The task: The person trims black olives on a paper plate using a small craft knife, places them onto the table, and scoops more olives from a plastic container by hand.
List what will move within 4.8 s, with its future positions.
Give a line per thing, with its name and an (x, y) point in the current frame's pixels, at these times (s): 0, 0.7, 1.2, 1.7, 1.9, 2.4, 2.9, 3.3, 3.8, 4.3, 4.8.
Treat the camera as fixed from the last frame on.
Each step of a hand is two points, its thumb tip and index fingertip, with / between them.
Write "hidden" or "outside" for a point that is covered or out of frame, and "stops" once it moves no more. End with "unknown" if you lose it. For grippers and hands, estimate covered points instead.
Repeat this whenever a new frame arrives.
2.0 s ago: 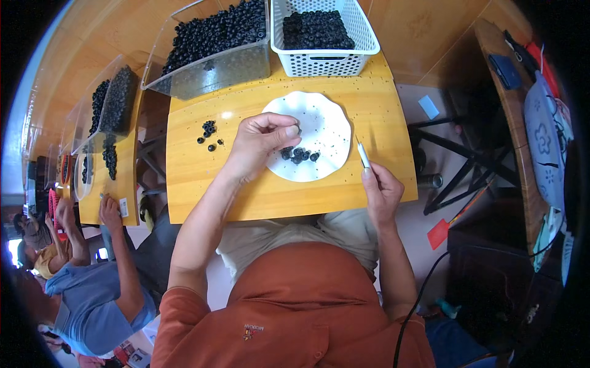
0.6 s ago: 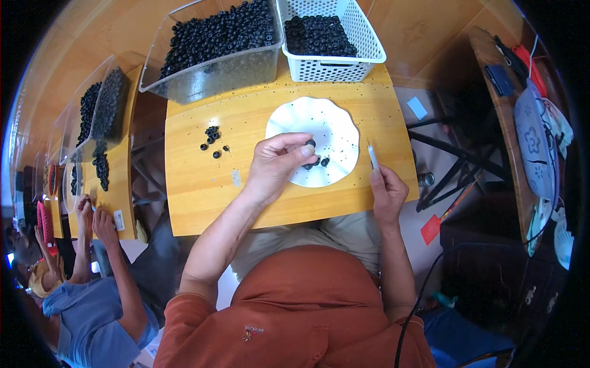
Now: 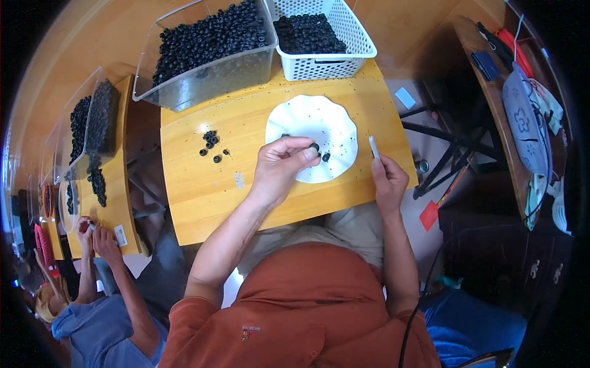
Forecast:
small white craft knife: (374, 149) (332, 173) (327, 176) (337, 166) (353, 163) (351, 173) (369, 168) stops
black olive: (314, 147) (306, 157) (300, 161) (297, 182) (294, 182) (300, 174) hidden hidden hidden hidden hidden
black olive: (326, 156) (326, 156) (326, 156) (326, 156) (326, 156) (326, 156) (326, 156) (326, 156) (327, 155) (323, 139) (316, 148)
left hand: (309, 154)/(310, 141) (295, 159)/(296, 149) (289, 164)/(291, 157) (291, 179)/(290, 173) (290, 185)/(289, 179) (293, 175)/(292, 169) (318, 78)/(313, 74) (324, 138)/(325, 129) (322, 164)/(332, 154) (317, 142)/(320, 132) (306, 149)/(309, 140)
right hand: (375, 161)/(372, 157) (333, 181)/(334, 171) (328, 184)/(330, 171) (337, 181)/(339, 169) (357, 172)/(359, 163) (353, 183)/(351, 174) (374, 177)/(371, 170) stops

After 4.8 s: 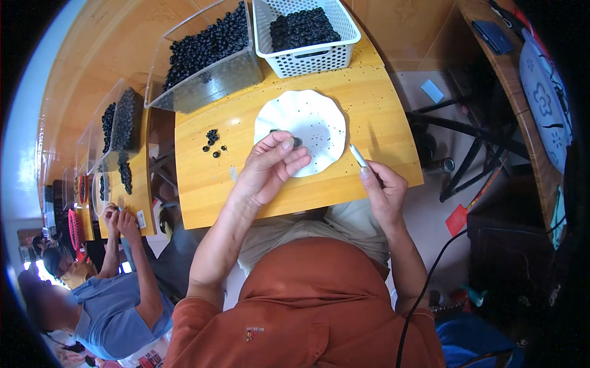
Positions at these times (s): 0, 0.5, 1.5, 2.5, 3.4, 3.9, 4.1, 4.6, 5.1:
small white craft knife: (360, 158) (330, 169) hidden (331, 175) (356, 155) (335, 178) (332, 185) (336, 193) (340, 186)
black olive: (296, 143) (303, 151) (302, 158) (308, 162) (308, 169) (321, 182) (323, 191) (326, 190) (329, 188)
left hand: (284, 143)/(289, 135) (291, 154)/(296, 143) (290, 164)/(295, 152) (298, 165)/(303, 155) (298, 170)/(305, 159) (315, 181)/(316, 160) (317, 191)/(319, 168) (320, 192)/(326, 177) (318, 184)/(322, 176)
right hand: (363, 170)/(363, 164) (334, 177)/(335, 167) unknown

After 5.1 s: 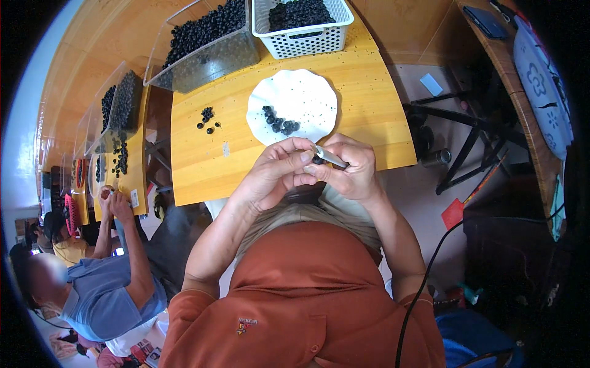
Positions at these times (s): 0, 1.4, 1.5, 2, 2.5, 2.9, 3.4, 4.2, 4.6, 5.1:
small white craft knife: (329, 157) (317, 165) (317, 166) (343, 160) (358, 148) (363, 147) (361, 144) (361, 144) (355, 140) (333, 130)
black olive: (317, 159) (309, 169) (307, 169) (298, 158) hidden hidden hidden hidden hidden hidden
black olive: (295, 126) (295, 126) (295, 126) (295, 126) (295, 126) (295, 126) (295, 126) (296, 116) (283, 115) (288, 118)
left hand: (306, 154)/(311, 148) (300, 166)/(301, 157) (298, 166)/(299, 157) (291, 157)/(297, 150) (285, 11)/(282, 3) (287, 80)/(285, 75) (291, 120)/(295, 109) (295, 122)/(298, 113) (276, 117)/(278, 111) (281, 122)/(282, 114)
right hand: (311, 168)/(320, 160) (304, 178)/(302, 154) (305, 178)/(303, 154) (329, 165)/(331, 155) (345, 152)/(346, 147) (351, 148)/(351, 145) (350, 147)/(351, 146) (348, 147)/(349, 144) (345, 146)/(346, 139) (331, 138)/(330, 128)

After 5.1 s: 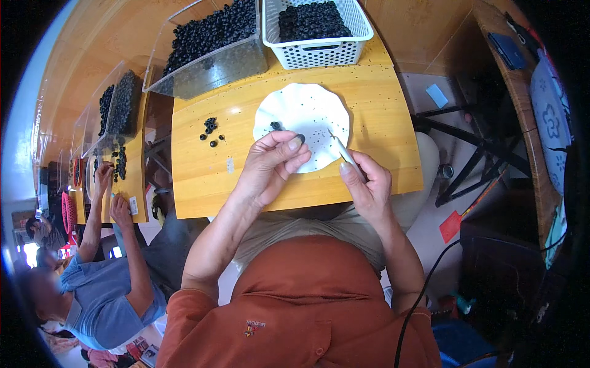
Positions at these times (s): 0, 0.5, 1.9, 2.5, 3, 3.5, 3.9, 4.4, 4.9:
small white craft knife: (346, 155) (334, 155) (349, 149) (336, 171) (351, 162) (343, 171) (349, 164) (354, 166) (357, 162)
black olive: (300, 139) (307, 141) (319, 170) (316, 161) (322, 174) (321, 170) (321, 164) (317, 102) hidden
left hand: (292, 143)/(293, 134) (299, 145)/(299, 138) (309, 172)/(312, 166) (305, 162)/(306, 156) (312, 179)/(317, 173) (311, 170)/(314, 163) (311, 167)/(313, 160) (314, 107)/(313, 102) (287, 114)/(289, 105)
right hand: (343, 165)/(342, 152) (342, 162)/(337, 157) (358, 160)/(353, 152) (343, 179)/(340, 168) (356, 171)/(351, 164) (350, 179)/(347, 169) (357, 173)/(351, 166) (359, 175)/(354, 169) (363, 173)/(358, 165)

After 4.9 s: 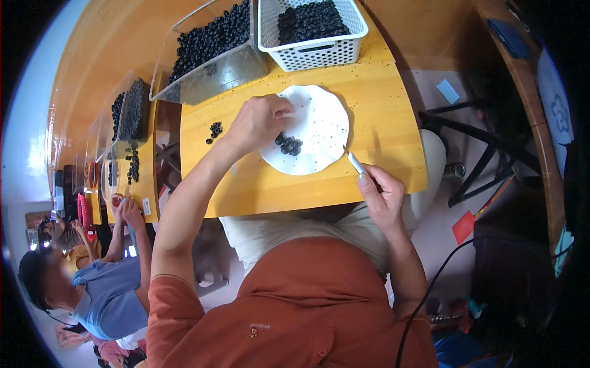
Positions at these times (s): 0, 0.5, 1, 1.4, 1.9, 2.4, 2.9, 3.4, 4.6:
small white craft knife: (356, 164) (356, 166) (358, 165) (357, 163) (345, 158) (334, 158) (329, 165) (327, 169) (346, 153)
black olive: hidden hidden (303, 136) (296, 130) (293, 137) (302, 142) (309, 151) (307, 155) (300, 161)
left hand: (287, 117)/(288, 109) (294, 147)/(299, 141) (302, 142)/(308, 137) (294, 138)/(298, 131) (284, 138)/(287, 131) (291, 146)/(291, 141) (298, 153)/(302, 146) (296, 159)/(301, 152) (292, 165)/(296, 157)
right hand: (361, 175)/(357, 166) (359, 175)/(357, 167) (360, 174)/(358, 166) (360, 172)/(359, 166) (350, 170)/(346, 163) (340, 169)/(336, 162) (333, 174)/(330, 165) (332, 179)/(331, 167) (352, 164)/(348, 159)

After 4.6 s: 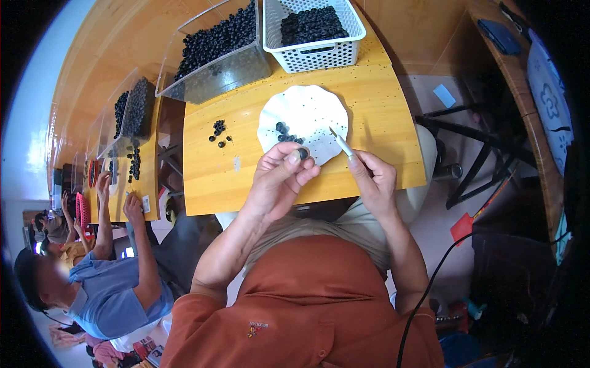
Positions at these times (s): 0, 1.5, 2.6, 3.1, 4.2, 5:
small white craft knife: (346, 148) (352, 150) (352, 147) hidden (335, 154) (335, 154)
black olive: hidden (283, 131) (288, 129) (302, 129) (315, 140) (304, 148)
left hand: (295, 157)/(298, 149) (280, 136)/(288, 129) (280, 131)/(283, 124) (295, 133)/(298, 126) (306, 143)/(310, 138) (294, 152)/(299, 145)

